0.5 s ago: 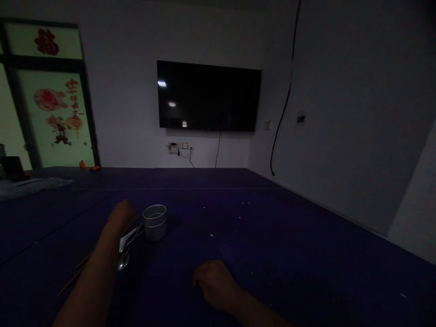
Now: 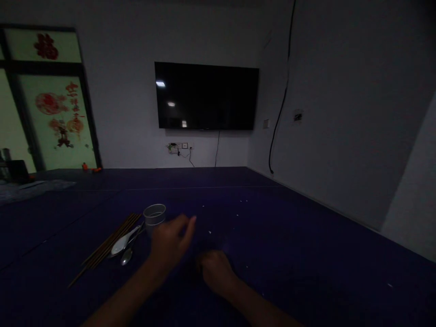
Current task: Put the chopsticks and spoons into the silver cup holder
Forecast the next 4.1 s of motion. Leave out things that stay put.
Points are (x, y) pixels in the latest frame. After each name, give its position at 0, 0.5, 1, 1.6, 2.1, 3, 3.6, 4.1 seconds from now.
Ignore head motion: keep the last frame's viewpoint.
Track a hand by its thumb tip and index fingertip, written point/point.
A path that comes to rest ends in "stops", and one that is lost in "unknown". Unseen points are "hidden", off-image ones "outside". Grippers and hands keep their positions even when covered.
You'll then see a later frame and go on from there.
bunch of wooden chopsticks: (109, 243) (109, 243) (109, 243) (109, 243) (114, 234) (113, 233) hidden hidden
left hand: (190, 219)/(184, 233) (192, 261)/(191, 269) (191, 258)/(188, 268) (107, 233)/(102, 239) (113, 238)/(111, 247) (120, 235)/(115, 243) unknown

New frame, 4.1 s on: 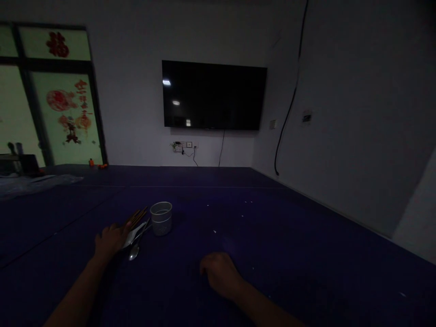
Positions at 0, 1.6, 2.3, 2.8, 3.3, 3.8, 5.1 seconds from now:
bunch of wooden chopsticks: hidden (125, 230) hidden hidden hidden (156, 205) (194, 246)
right hand: (209, 272)/(199, 276) (209, 272)/(198, 277) (208, 272)/(198, 277) (208, 271)/(198, 276) (208, 272)/(198, 277) (205, 269)/(190, 265) (187, 287)/(188, 248)

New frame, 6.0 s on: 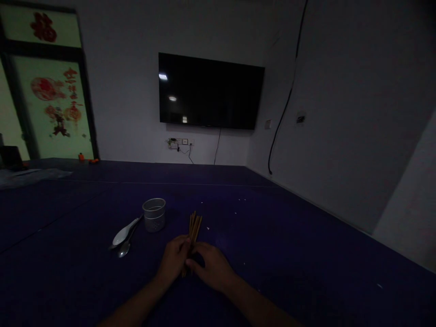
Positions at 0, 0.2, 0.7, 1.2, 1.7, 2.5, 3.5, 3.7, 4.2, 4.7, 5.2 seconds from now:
left hand: (191, 239)/(196, 244) (191, 242)/(196, 244) (190, 245)/(195, 244) (189, 246)/(197, 241) (188, 245)/(196, 240) (191, 249)/(200, 240) unknown
right hand: (188, 263)/(185, 255) (191, 258)/(187, 248) (192, 260)/(184, 245) (193, 257)/(183, 248) (192, 259)/(183, 251) (195, 256)/(186, 246) (194, 257)/(186, 248) (194, 257)/(185, 250) (194, 256)/(185, 246) stops

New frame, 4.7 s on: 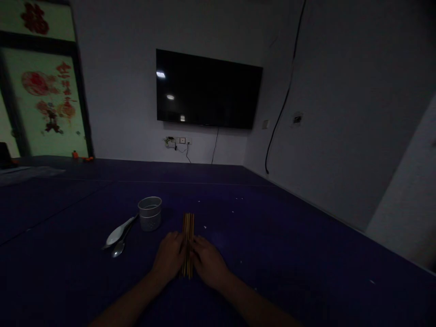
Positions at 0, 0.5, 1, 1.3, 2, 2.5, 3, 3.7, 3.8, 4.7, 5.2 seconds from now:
white soup spoon: (119, 232) (119, 232) (119, 232) (119, 232) (119, 232) (119, 232) (119, 232) (126, 224) (126, 224) (108, 201) (206, 241)
left hand: (185, 243)/(189, 239) (186, 244)/(190, 239) (187, 246)/(189, 237) (187, 246)/(189, 235) (186, 246)/(189, 236) (185, 246)/(189, 237) (187, 241)/(191, 239) (120, 225)/(114, 227) (121, 227)/(116, 230) (108, 213)/(105, 204) (191, 251)/(202, 239)
right hand: (192, 253)/(184, 243) (191, 253)/(183, 242) (191, 255)/(185, 243) (191, 254)/(184, 241) (191, 257)/(182, 243) (191, 257)/(184, 241) (190, 258)/(185, 241) (189, 253)/(185, 241) (189, 254)/(184, 243) (189, 254)/(185, 239) (199, 245)/(202, 219)

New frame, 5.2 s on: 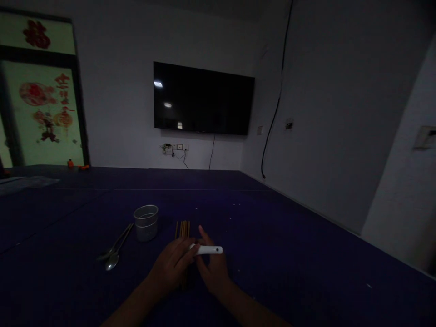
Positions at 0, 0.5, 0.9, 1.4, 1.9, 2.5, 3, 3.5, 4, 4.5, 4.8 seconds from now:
white soup spoon: (204, 249) (200, 254) (201, 243) (200, 245) (197, 249) (194, 244) (193, 247) (192, 247) stops
left hand: (188, 260)/(199, 247) (184, 262)/(196, 248) (187, 259)/(192, 243) (190, 265)/(195, 261) (190, 263)/(193, 261) (189, 260)/(190, 259) (191, 259)/(191, 262) (188, 258)/(190, 260) stops
right hand: (196, 253)/(199, 226) (195, 258)/(188, 247) (203, 243)/(197, 239) (199, 246)/(196, 238) (199, 261)/(191, 246) (195, 261)/(186, 248) (194, 257)/(189, 246) (191, 260)/(189, 246) (190, 261)/(187, 245) stops

